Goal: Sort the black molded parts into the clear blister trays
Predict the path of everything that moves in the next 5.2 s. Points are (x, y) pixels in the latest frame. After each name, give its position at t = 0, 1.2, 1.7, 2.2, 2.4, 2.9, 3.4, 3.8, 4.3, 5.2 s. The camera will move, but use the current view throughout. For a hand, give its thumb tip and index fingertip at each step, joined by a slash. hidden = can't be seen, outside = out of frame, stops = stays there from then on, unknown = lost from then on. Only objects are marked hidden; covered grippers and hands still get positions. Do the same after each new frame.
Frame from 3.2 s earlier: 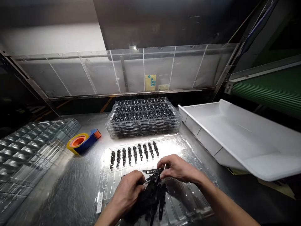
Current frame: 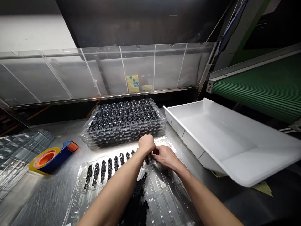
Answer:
black molded part: (153, 152) (156, 150) (158, 151) stops
black molded part: hidden hidden hidden hidden (167, 144) (168, 147) (169, 147) (166, 150) (163, 148) (175, 141)
black molded part: hidden hidden hidden hidden hidden hidden (142, 181) (121, 183) (94, 199) (102, 196)
left hand: (156, 140)/(152, 139) (155, 146)/(153, 143) (157, 152)/(153, 149) (150, 136)/(152, 138) (149, 154)/(148, 155) (141, 190)/(141, 186) (134, 189)/(139, 184) (119, 189)/(123, 185) (96, 202)/(98, 196) (107, 199)/(108, 187)
right hand: (154, 155)/(154, 155) (160, 149)/(159, 150) (161, 152)/(158, 150) (157, 158)/(155, 164) (170, 147)/(169, 154) (168, 147)/(168, 154) (170, 151)/(169, 156) (167, 153)/(170, 153) (164, 152)/(159, 149) (171, 142)/(169, 141)

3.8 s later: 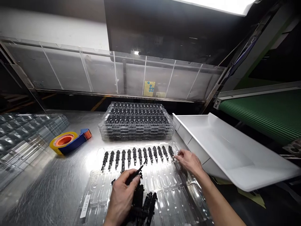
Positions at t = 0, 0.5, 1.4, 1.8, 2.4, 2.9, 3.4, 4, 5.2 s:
black molded part: (172, 153) (169, 151) (182, 145) (172, 149) stops
black molded part: (138, 171) (112, 180) (120, 179) (111, 182) (73, 193) (69, 199) (93, 180) (97, 185) (95, 189)
black molded part: hidden hidden hidden hidden (87, 201) (112, 176) (103, 183) (104, 186) (104, 186)
left hand: (139, 174)/(139, 173) (117, 182)/(114, 180) (127, 181)/(124, 173) (119, 182)/(115, 176) (83, 190)/(79, 182) (72, 192)/(65, 188) (92, 184)/(96, 172) (94, 183)/(100, 177) (91, 183)/(94, 182)
right hand: (175, 155)/(176, 155) (171, 153)/(167, 150) (181, 145)/(178, 144) (174, 151)/(172, 152) (92, 201)/(90, 196) (114, 184)/(110, 185) (101, 196)/(101, 198) (124, 172)/(122, 173) (121, 177)/(118, 182)

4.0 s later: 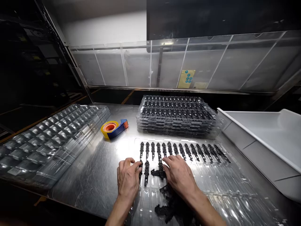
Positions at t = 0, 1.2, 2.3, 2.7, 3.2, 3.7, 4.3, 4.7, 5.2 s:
black molded part: hidden (147, 158) (152, 174) (153, 172) (154, 168) stops
black molded part: hidden (161, 167) (168, 162) (174, 164) (160, 169) (159, 170) (162, 168) stops
black molded part: hidden hidden hidden (169, 174) (133, 180) (136, 199) (136, 193) (142, 204) (142, 204)
left hand: (138, 167)/(142, 163) (142, 167)/(144, 167) (151, 170)/(158, 167) (163, 169)/(167, 173) (128, 188)/(132, 187) (136, 221)/(140, 222) (141, 205)/(145, 197) (171, 196)/(174, 192) (187, 204)/(192, 196)
right hand: (165, 164)/(163, 164) (168, 168)/(163, 173) (174, 164)/(169, 154) (180, 163)/(177, 152) (164, 168)/(162, 160) (161, 169)/(161, 165) (170, 192)/(165, 180) (184, 192)/(180, 188) (200, 195)/(193, 186)

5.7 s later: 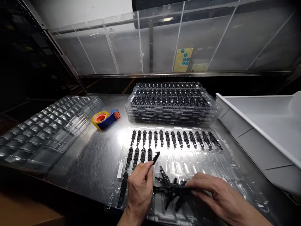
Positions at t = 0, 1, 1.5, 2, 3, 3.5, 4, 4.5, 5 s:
black molded part: (183, 186) (179, 161) (164, 161) hidden hidden (162, 160) stops
black molded part: hidden hidden (147, 167) (159, 156) (176, 159) (171, 162) (170, 159) stops
black molded part: hidden hidden hidden hidden hidden hidden (161, 187) (124, 181) (130, 183)
black molded part: hidden hidden hidden hidden hidden hidden hidden (150, 193) (143, 188)
left hand: (151, 167)/(154, 161) (167, 178)/(172, 179) (145, 163)/(145, 159) (155, 160)/(157, 152) (161, 160)/(164, 153) (158, 163)/(159, 161) (153, 189)/(158, 185) (122, 185)/(127, 183) (128, 189)/(134, 183)
right hand: (191, 190)/(184, 192) (185, 158)/(181, 158) (159, 149)/(162, 147) (164, 161)/(158, 153) (178, 150)/(177, 152) (172, 157)/(169, 155) (175, 163)/(171, 157) (167, 191)/(165, 190) (155, 189)/(154, 194)

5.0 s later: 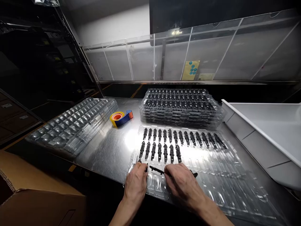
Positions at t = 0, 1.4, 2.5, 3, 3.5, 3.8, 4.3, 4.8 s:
black molded part: (158, 170) (152, 174) (152, 170) stops
black molded part: hidden hidden (171, 172) (163, 172) (159, 174) (159, 171) stops
black molded part: hidden hidden (163, 173) (133, 161) (136, 165) hidden hidden hidden
left hand: (144, 172)/(149, 168) (142, 172)/(149, 169) (167, 175)/(168, 170) (129, 168)/(130, 162) (129, 172)/(133, 166) (145, 186)/(152, 179) (153, 177)/(160, 171) (173, 172)/(174, 175)
right hand: (168, 172)/(167, 177) (156, 174)/(154, 175) (175, 175)/(175, 167) (173, 188)/(162, 181) (157, 190)/(155, 183) (165, 191)/(161, 178) (173, 184)/(166, 176) (193, 176)/(193, 170)

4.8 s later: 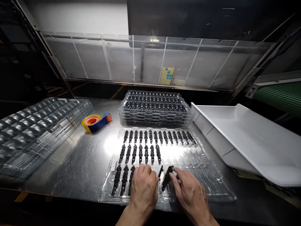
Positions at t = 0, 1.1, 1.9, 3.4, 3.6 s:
black molded part: (160, 172) (157, 175) stops
black molded part: (166, 178) (176, 182) (171, 185) (163, 179) (163, 179)
black molded part: (169, 176) (177, 183) (177, 181) (171, 177) (169, 179)
left hand: (153, 176)/(155, 179) (155, 177)/(160, 173) (175, 186)/(171, 191) (139, 184)/(141, 178) (102, 195)/(103, 188)
right hand: (171, 175)/(171, 170) (179, 177)/(178, 171) (177, 191)/(175, 183) (171, 182)/(165, 168) (166, 186)/(157, 170)

